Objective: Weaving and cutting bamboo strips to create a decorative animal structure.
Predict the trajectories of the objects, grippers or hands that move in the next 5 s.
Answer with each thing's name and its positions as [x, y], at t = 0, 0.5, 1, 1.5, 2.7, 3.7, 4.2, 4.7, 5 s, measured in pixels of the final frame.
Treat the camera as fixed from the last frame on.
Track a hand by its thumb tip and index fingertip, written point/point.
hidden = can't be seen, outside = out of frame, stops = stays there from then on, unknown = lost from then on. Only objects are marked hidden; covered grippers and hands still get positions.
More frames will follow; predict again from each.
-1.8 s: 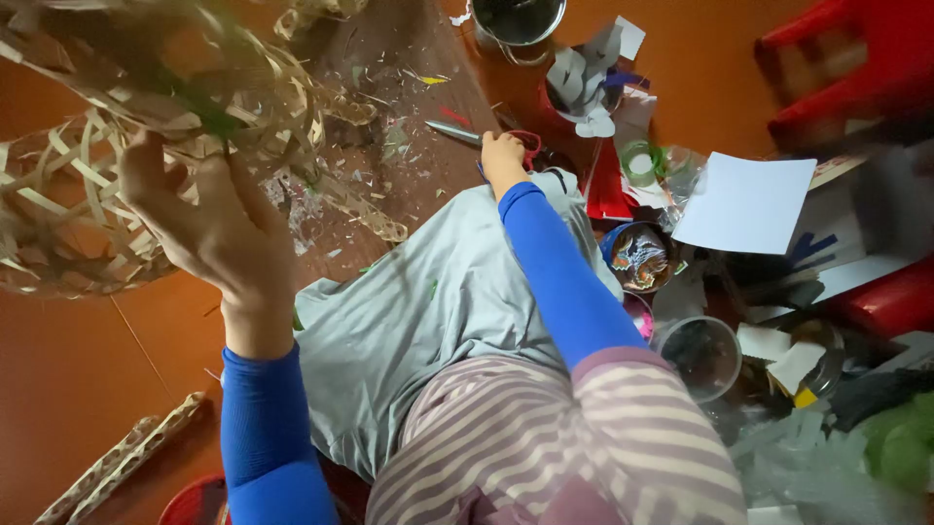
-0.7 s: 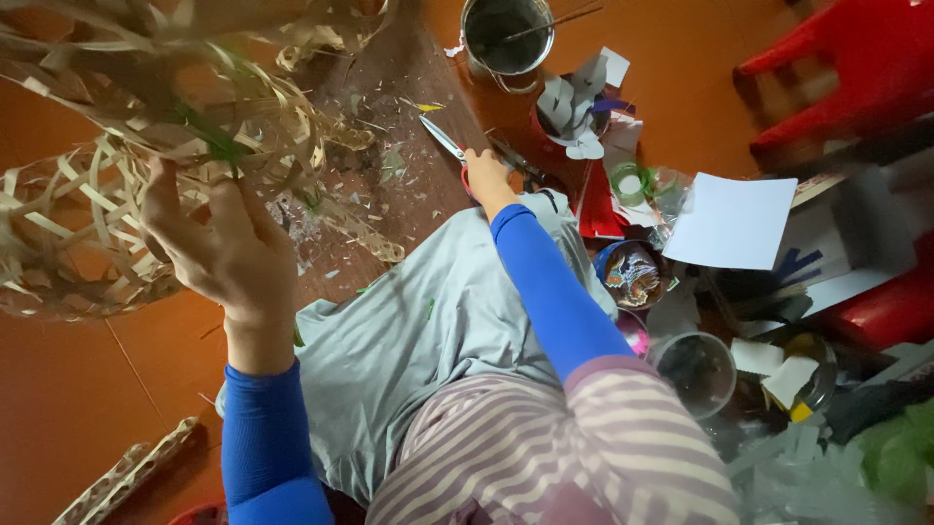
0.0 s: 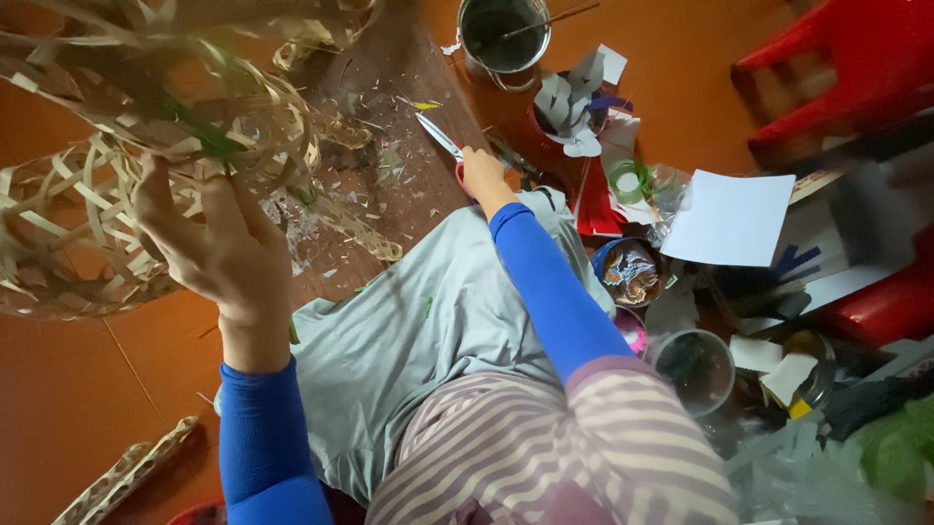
red-handled scissors: [457, 153] [455, 151] [482, 165] [355, 246] [430, 191] [455, 154] stops
woven bamboo animal frame: [155, 139] [155, 134] [144, 169] [108, 235] [84, 252] [116, 234] [131, 182] [154, 161] [157, 166]
green plastic tying strip: [228, 165] [225, 160] [230, 157] [224, 199] [239, 262] hidden hidden hidden hidden
left hand: [223, 180]/[225, 194] [224, 177]/[221, 181] [237, 171]/[234, 173] [235, 221]/[233, 215] [251, 276]/[242, 272] [138, 115]/[100, 85] [123, 92]/[104, 72] [115, 116]/[103, 111] [172, 133]/[148, 140]
right hand: [469, 166]/[468, 157] [469, 164]/[468, 156] [489, 189]/[489, 176] [416, 263]/[383, 246] [439, 191]/[439, 188] [198, 92]/[183, 72] [178, 75]/[146, 59] [189, 88]/[153, 39] [189, 79]/[171, 43]

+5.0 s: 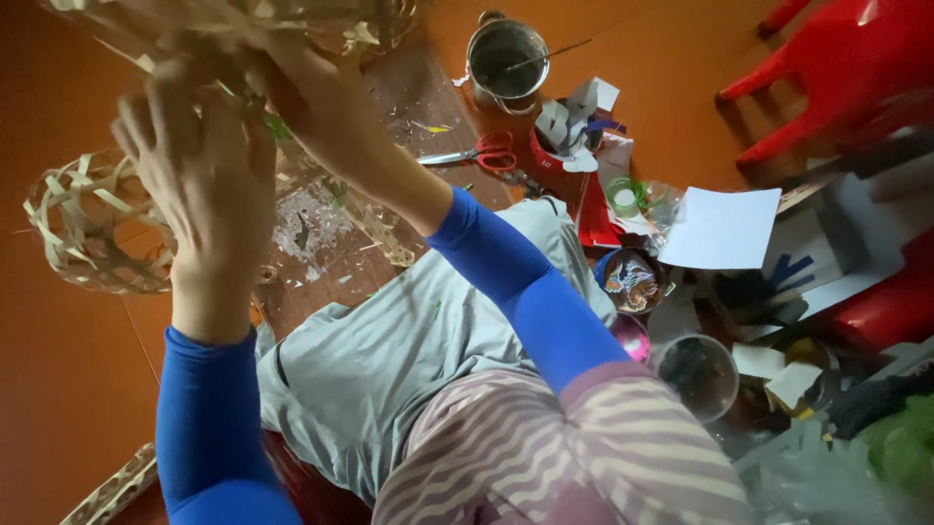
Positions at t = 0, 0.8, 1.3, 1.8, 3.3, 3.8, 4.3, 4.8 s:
woven bamboo animal frame: [219, 146] [223, 151] [221, 157] [224, 157] [229, 154] [241, 154] [241, 148] [237, 144]
green plastic tying strip: hidden hidden hidden [268, 152] [224, 185] [258, 188] [272, 59] [263, 52]
left hand: [244, 100]/[226, 103] [243, 121]/[240, 105] [239, 121]/[232, 126] [227, 119]/[230, 140] [221, 123]/[233, 130] [238, 111]/[242, 99] [237, 103]/[238, 100] [243, 106]/[242, 103]
right hand: [254, 67]/[243, 38] [277, 148]/[269, 125] [283, 148]/[270, 122] [246, 123]/[221, 84] [273, 77]/[264, 67] [266, 109]/[235, 80] [267, 122]/[256, 95] [264, 127]/[213, 102]

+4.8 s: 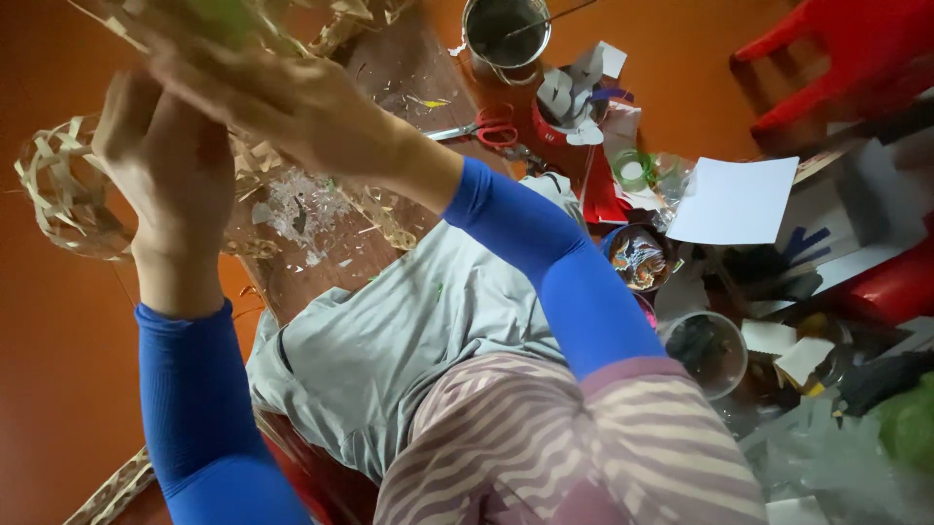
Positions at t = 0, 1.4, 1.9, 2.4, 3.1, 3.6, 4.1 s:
red-handled scissors: [473, 130] [473, 130] [473, 130] [469, 123] [451, 160] [442, 192] [245, 165]
woven bamboo animal frame: [212, 124] [213, 134] [209, 122] [198, 127] [187, 181] [155, 152] [169, 154]
green plastic tying strip: [226, 20] hidden hidden [230, 208] [198, 151] [188, 159] [222, 155]
left hand: [210, 82]/[208, 79] [190, 119]/[199, 108] [187, 134]/[207, 133] [178, 164]/[186, 164] [195, 186]/[199, 193] [198, 197]/[181, 186] [222, 187]/[213, 170]
right hand: [234, 105]/[173, 78] [225, 100]/[218, 40] [247, 132]/[214, 86] [471, 141]/[472, 140] [467, 170]/[459, 149] [450, 224]/[436, 199] [290, 178]/[262, 178]

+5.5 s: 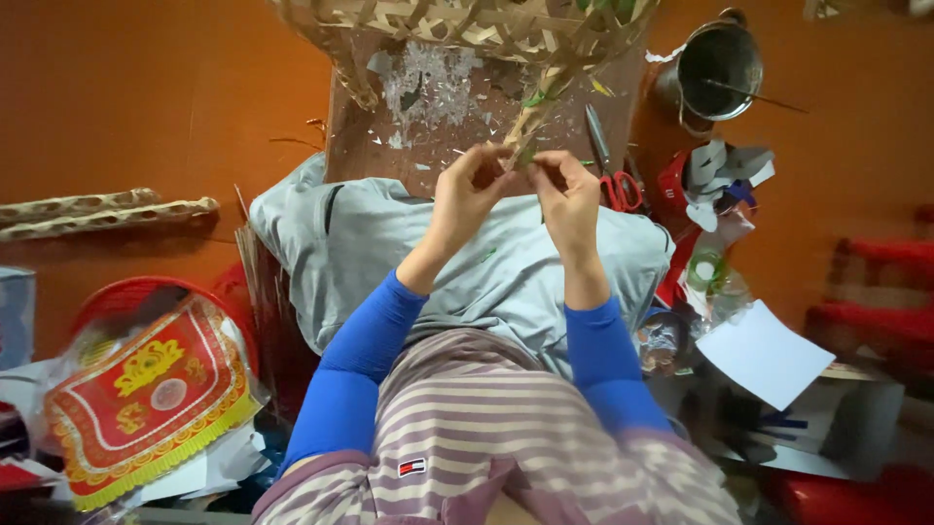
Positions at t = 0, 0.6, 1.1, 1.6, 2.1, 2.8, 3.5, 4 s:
woven bamboo animal frame: [489, 22] [522, 7] [528, 1] outside outside outside outside outside
green plastic tying strip: [522, 153] [596, 112] [595, 110] [594, 108] [593, 106] hidden hidden [586, 90]
left hand: [511, 175]/[509, 155] [555, 88]/[563, 54] [573, 103]/[583, 72] [585, 101]/[578, 74] [583, 89]/[583, 67] [554, 89]/[572, 55] [594, 61]/[585, 54] [581, 53]/[559, 54]
right hand: [532, 168]/[528, 161] [607, 127]/[608, 141] [613, 113]/[613, 109] [601, 109]/[610, 100] [608, 115]/[613, 110] [609, 112]/[615, 104] [621, 91]/[640, 73] [610, 102]/[622, 91]

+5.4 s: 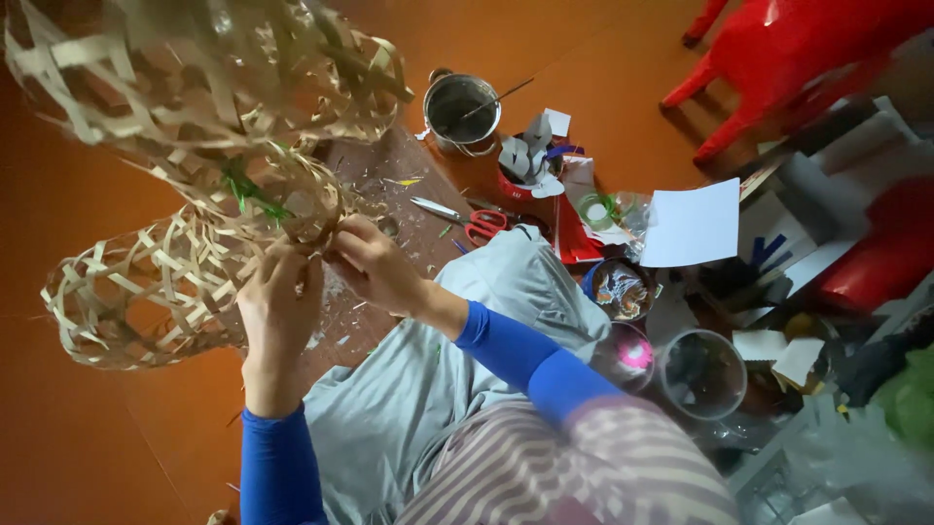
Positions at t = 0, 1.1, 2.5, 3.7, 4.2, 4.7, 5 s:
woven bamboo animal frame: [219, 233] [215, 243] [154, 290] [215, 249] [217, 258] [217, 277] [243, 267]
left hand: [312, 260]/[307, 266] [307, 272]/[309, 267] [159, 274]/[139, 258] [269, 261]/[269, 249] [265, 284]/[268, 280] [306, 287]/[303, 286] [323, 287]/[319, 281]
right hand: [326, 259]/[326, 246] [327, 271]/[308, 260] [150, 263]/[82, 253] [299, 244]/[293, 235] [299, 260]/[306, 253] [320, 256]/[319, 252] [329, 272]/[333, 276]

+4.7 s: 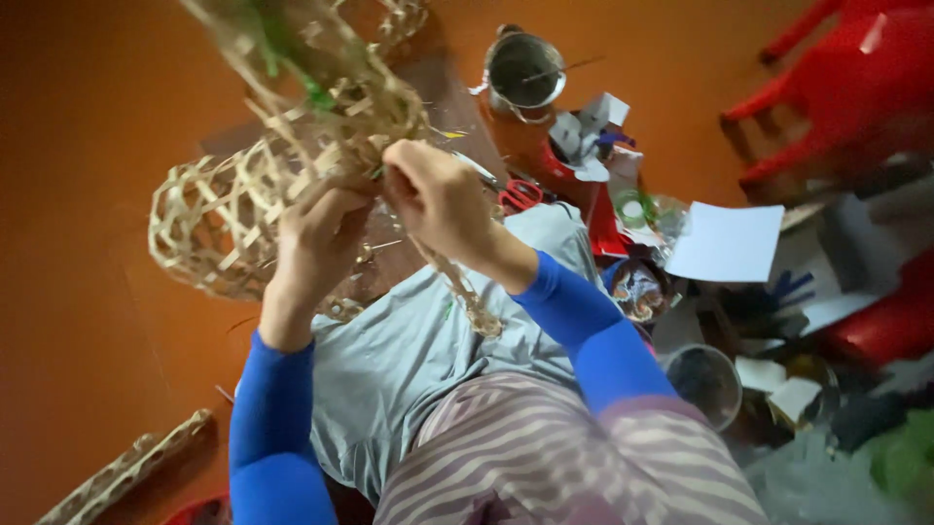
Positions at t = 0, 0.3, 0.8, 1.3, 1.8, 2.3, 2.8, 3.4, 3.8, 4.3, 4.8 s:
woven bamboo animal frame: [285, 168] [308, 165] [305, 177] [297, 170] [306, 150] [315, 145] [310, 152] [306, 152] [317, 153] [318, 154] [313, 161]
left hand: [363, 202]/[363, 199] [378, 208]/[378, 200] [378, 238]/[380, 216] [382, 221]/[377, 208] [361, 198]/[361, 187] [388, 208]/[386, 204] [376, 220]/[373, 214] [386, 208]/[382, 206] [391, 208]/[390, 204] [383, 213]/[379, 204] [395, 209]/[384, 209]
right hand: [390, 170]/[392, 164] [394, 189]/[399, 195] [429, 214]/[428, 207] [420, 219]/[414, 210] [417, 221]/[407, 209] [412, 182]/[415, 176] [411, 223]/[411, 214] [408, 228]/[412, 217] [417, 228]/[399, 202] [406, 215]/[400, 198] [416, 219]/[408, 201]

